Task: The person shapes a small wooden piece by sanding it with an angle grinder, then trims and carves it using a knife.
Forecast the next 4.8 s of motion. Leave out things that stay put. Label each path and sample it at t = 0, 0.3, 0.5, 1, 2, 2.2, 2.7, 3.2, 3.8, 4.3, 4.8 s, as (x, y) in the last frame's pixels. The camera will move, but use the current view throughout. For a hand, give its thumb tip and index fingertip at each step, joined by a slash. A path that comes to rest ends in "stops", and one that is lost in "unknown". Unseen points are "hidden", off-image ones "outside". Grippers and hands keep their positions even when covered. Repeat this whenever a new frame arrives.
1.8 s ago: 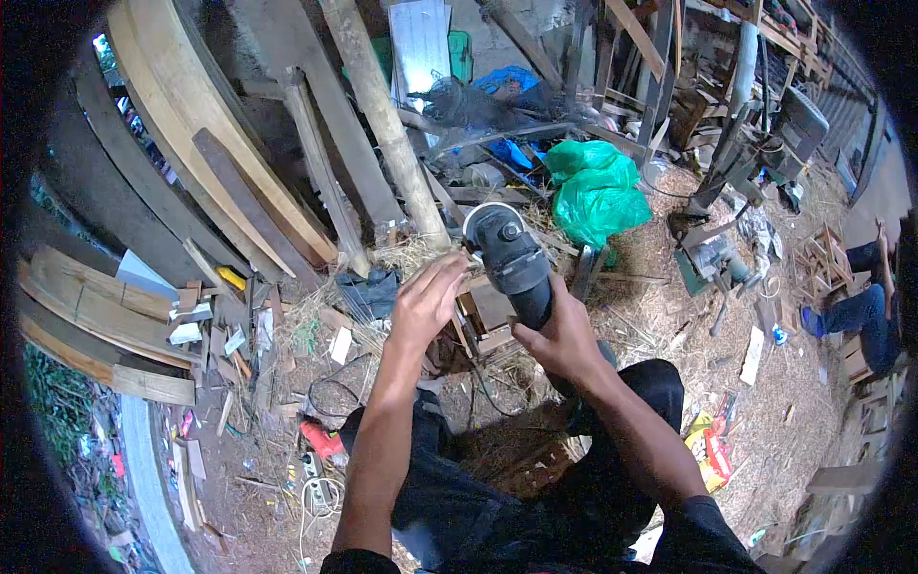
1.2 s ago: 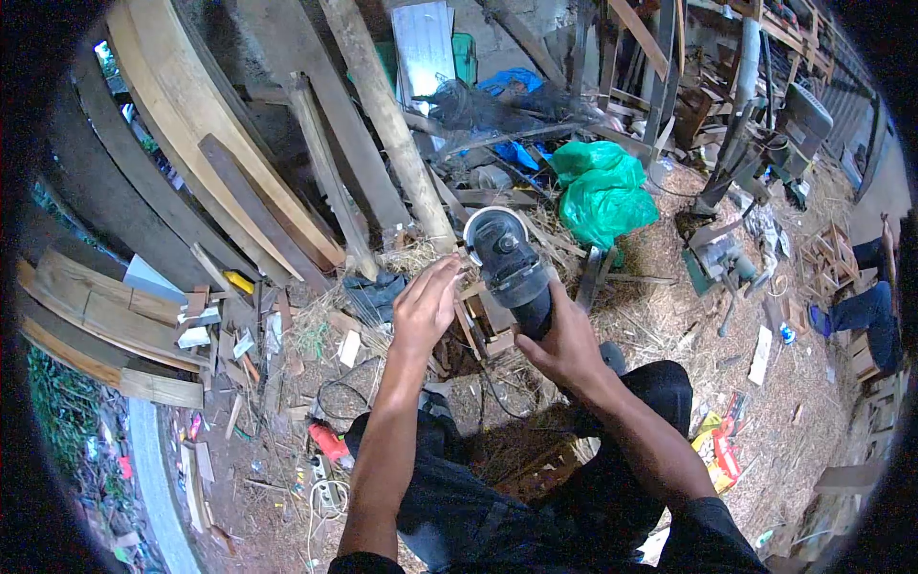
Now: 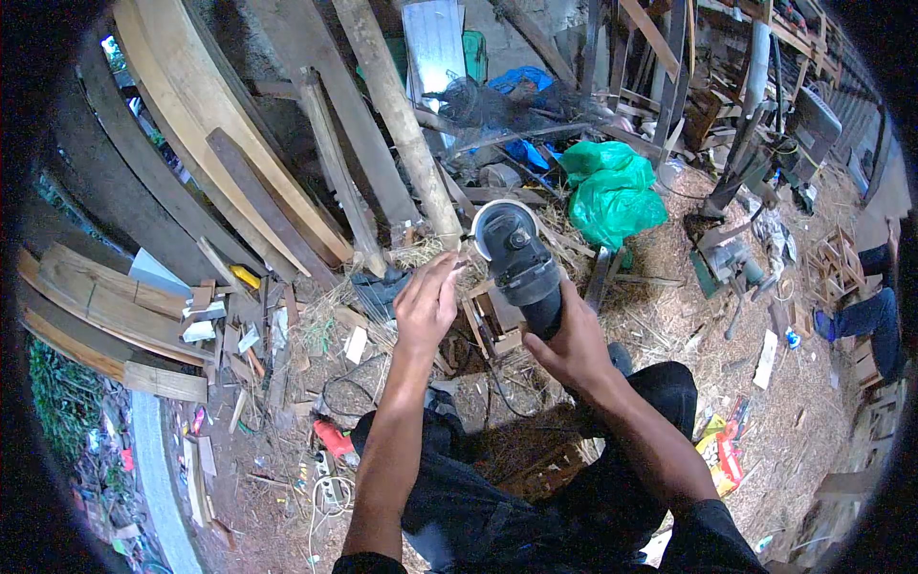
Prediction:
black angle grinder: (538, 298) (539, 299) (533, 302) (536, 302) (572, 273) (589, 255) (601, 262) (598, 257) (602, 259) (609, 271) (600, 280)
small pale U-shaped wooden piece: (460, 255) (456, 254) (463, 254) (461, 257) (446, 270) (479, 299) hidden hidden (575, 355) (480, 316) (459, 289)
left hand: (449, 272)/(450, 257) (446, 270)/(448, 256) (450, 271)/(452, 257) (454, 270)/(453, 256) (438, 272)/(434, 255) (473, 289)/(476, 269) (586, 349)/(574, 295) (581, 358)/(585, 306) (585, 359)/(587, 324) (475, 273)/(482, 259) (424, 269)/(430, 249)
right hand: (529, 336)/(558, 274) (530, 335)/(557, 275) (528, 338)/(554, 277) (527, 336)/(555, 275) (551, 289)/(574, 255) (566, 253)/(584, 236) (582, 247)/(598, 242) (575, 255)/(594, 243) (586, 248)/(603, 244) (594, 253)/(607, 249) (585, 263)/(597, 258)

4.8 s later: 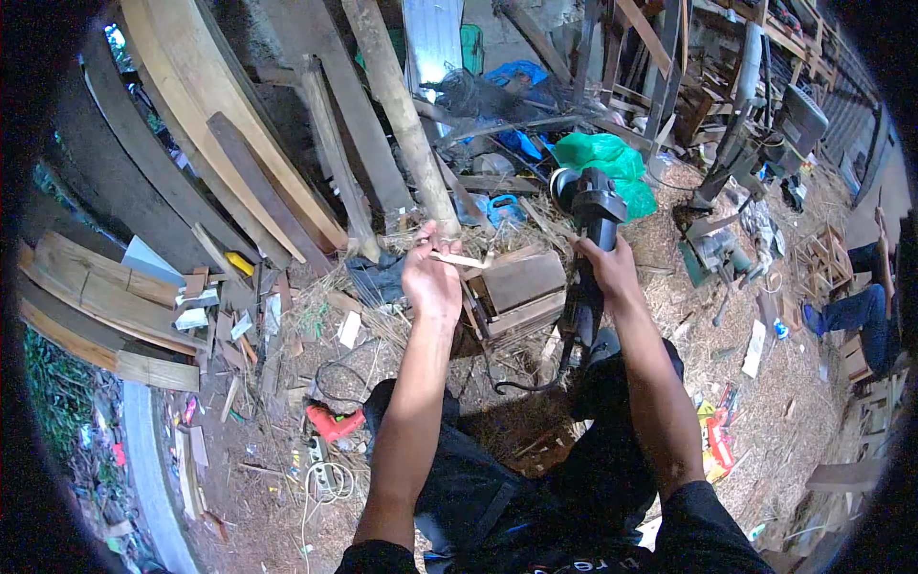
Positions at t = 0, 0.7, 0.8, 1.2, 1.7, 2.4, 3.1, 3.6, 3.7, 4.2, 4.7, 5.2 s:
black angle grinder: (592, 255) (581, 256) (582, 255) (584, 257) (580, 257) (578, 257) (574, 256) (552, 255) (542, 255) (451, 265) (390, 261) (323, 277)
small pale U-shaped wooden piece: (459, 260) (455, 236) (455, 234) (456, 223) (446, 222) (449, 227) (449, 248) (431, 270) (421, 278) (352, 297) (330, 295) (310, 299)
left hand: (426, 240)/(432, 222) (427, 232)/(434, 221) (430, 233)/(432, 220) (441, 228)/(439, 208) (433, 225)/(437, 209) (425, 224)/(437, 214) (442, 229)/(442, 229) (434, 248)/(428, 256) (421, 259)/(416, 266) (354, 272)/(361, 276) (340, 277)/(345, 289) (322, 286)/(336, 296)
right hand: (578, 238)/(590, 235) (563, 245)/(575, 244) (565, 245)/(576, 245) (567, 245)/(578, 243) (564, 247)/(576, 244) (561, 248)/(573, 244) (557, 248)/(568, 244) (537, 251)/(545, 252) (530, 251)/(539, 251) (443, 248)/(440, 262) (388, 236)/(376, 257) (326, 246)/(315, 273)

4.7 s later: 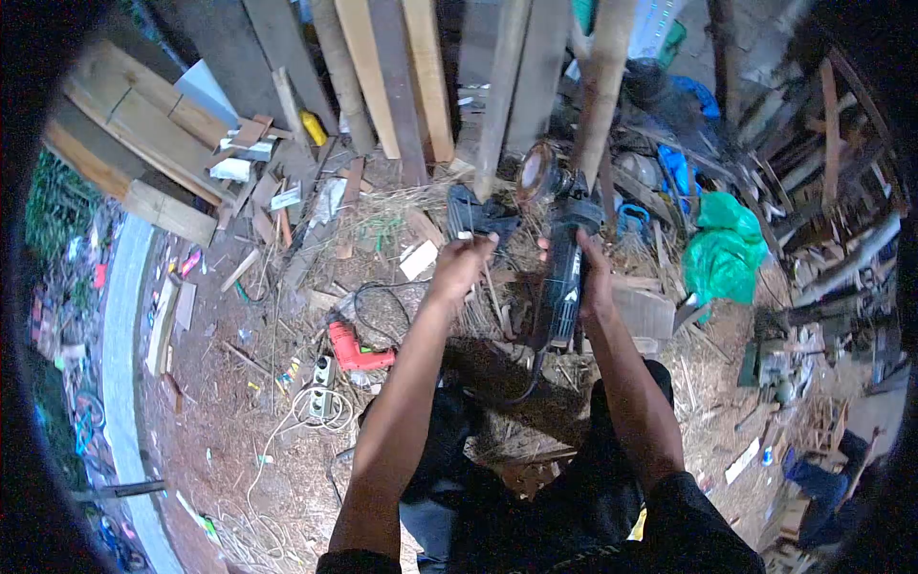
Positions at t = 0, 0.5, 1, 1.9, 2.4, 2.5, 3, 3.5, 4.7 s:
black angle grinder: (565, 253) (462, 220) (409, 251) (413, 289) (403, 291) stops
small pale U-shaped wooden piece: (466, 251) (433, 241) (368, 263) (428, 278) (454, 284) (481, 289) (568, 254) (647, 230) (703, 287)
knife with dark handle: hidden hidden hidden hidden hidden (515, 330) (577, 303) (679, 298) (708, 324)
left hand: (492, 237)/(489, 253) (469, 241)/(464, 249) (377, 262)/(378, 265) (381, 314)/(376, 310) (453, 286)/(454, 285) (480, 290)/(481, 287) (559, 232)/(569, 240) (635, 246)/(635, 241) (704, 313)/(689, 311)
right hand: (585, 228)/(549, 238) (481, 184)/(445, 205) (388, 243)/(391, 242) (404, 286)/(415, 282) (512, 337)/(515, 331) (521, 338)/(523, 331) (573, 329)/(580, 319) (670, 308)/(680, 304) (713, 342)/(720, 315)

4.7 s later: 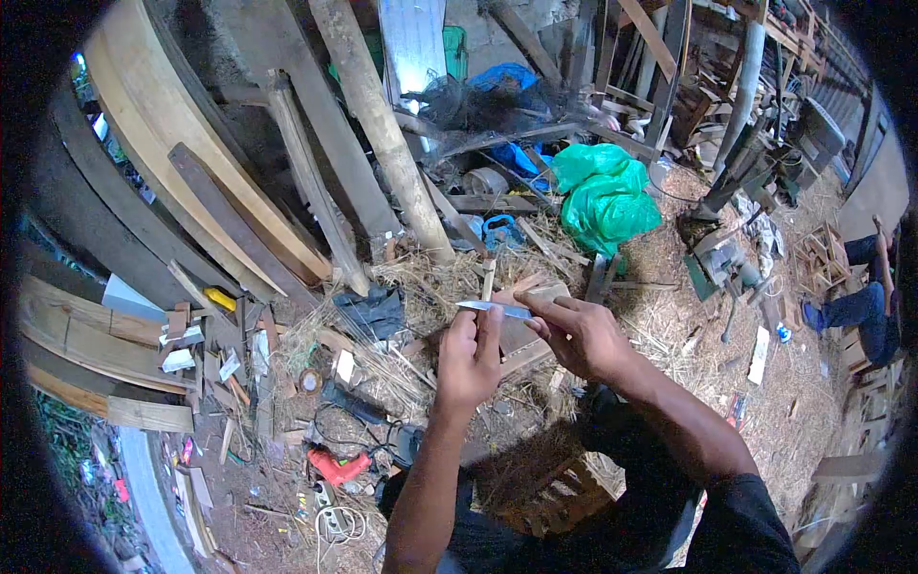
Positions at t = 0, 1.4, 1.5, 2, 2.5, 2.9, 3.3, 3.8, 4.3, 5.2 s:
small pale U-shaped wooden piece: (488, 284) (455, 316) (457, 313) (463, 320) (476, 307) (490, 309) (481, 311) (475, 321) (478, 324) (483, 322)
knife with dark handle: (519, 313) (497, 305) (497, 305) (504, 309) (505, 319) (526, 296) (503, 318) (506, 312) (513, 306) (518, 312)
left hand: (495, 310)/(494, 312) (463, 312)/(462, 339) (456, 317)/(461, 336) (454, 334)/(467, 346) (471, 329)/(479, 329) (489, 331)/(495, 323) (479, 338)/(484, 328) (474, 341)/(483, 335) (478, 349)/(479, 331) (486, 350)/(488, 339)
right hand: (538, 325)/(527, 296) (516, 315)/(507, 289) (511, 318)/(504, 289) (519, 319)/(508, 296) (521, 328)/(512, 307) (540, 304)/(533, 283) (518, 326)/(508, 306) (520, 321)/(511, 300) (528, 316)/(518, 293) (533, 322)/(525, 300)

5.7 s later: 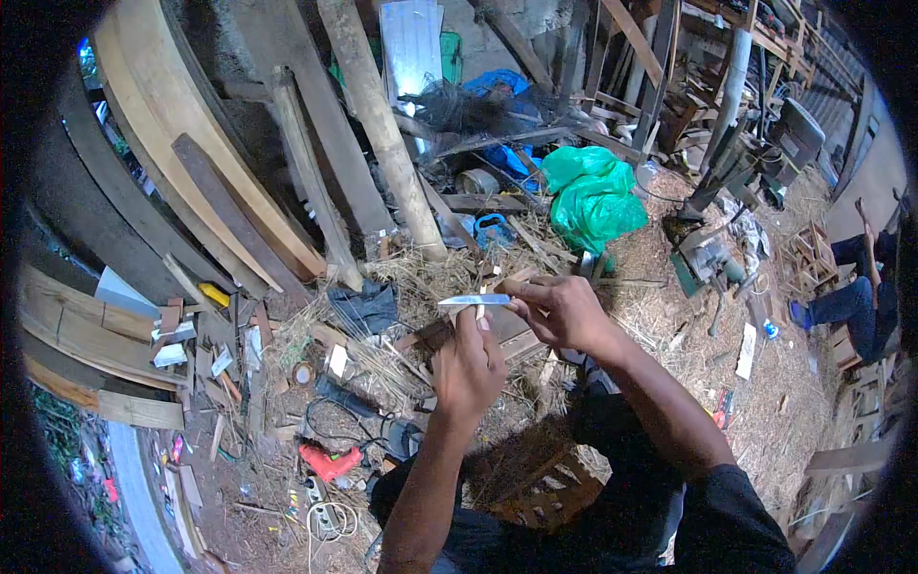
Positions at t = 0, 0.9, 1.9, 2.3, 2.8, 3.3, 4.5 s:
small pale U-shaped wooden piece: (480, 306) (466, 295) (467, 297) (463, 299) (463, 302) (460, 298) (473, 302)
knife with dark handle: (506, 300) (493, 287) (504, 287) (506, 287) (494, 289) stops
left hand: (485, 324)/(479, 311) (466, 313)/(465, 295) (467, 319)/(463, 295) (461, 316)/(459, 294) (461, 322)/(456, 295) (459, 317)/(456, 291) (470, 322)/(469, 287)
right hand: (519, 305)/(507, 286) (507, 300)/(504, 296) (515, 291)/(511, 308) (515, 290)/(512, 318) (502, 297)/(504, 322) (501, 296)/(504, 310) (496, 297)/(510, 315)

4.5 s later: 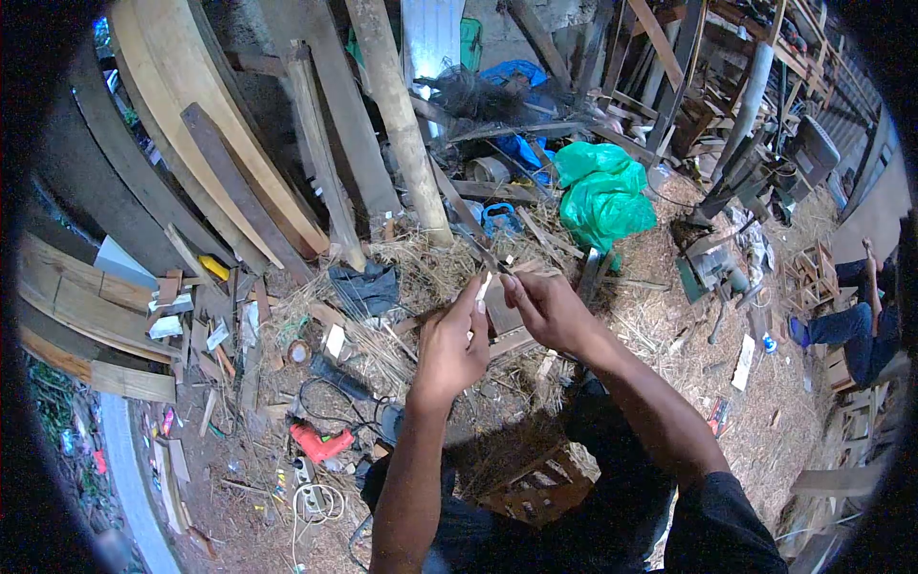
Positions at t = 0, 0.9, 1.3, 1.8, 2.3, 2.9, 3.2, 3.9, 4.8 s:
small pale U-shaped wooden piece: (483, 288) (496, 272) (498, 273) (431, 268) (469, 273) (467, 284) (474, 286) (464, 281) (449, 280)
knife with dark handle: (503, 270) (538, 255) (542, 252) (566, 249) (552, 257) (506, 277) (501, 274) (502, 266) (518, 254)
left hand: (478, 309)/(480, 273) (491, 304)/(486, 264) (490, 302)/(488, 265) (429, 285)/(426, 266) (463, 287)/(477, 273) (463, 295)/(464, 280) (471, 297)/(472, 278) (459, 290)/(463, 282) (440, 287)/(459, 278)
right hand: (507, 285)/(519, 305) (506, 280)/(506, 277) (515, 272)/(514, 285) (530, 269)/(534, 279) (528, 263)/(530, 270) (517, 291)/(518, 292) (512, 289)/(519, 294) (506, 278)/(514, 293) (521, 266)/(522, 288)

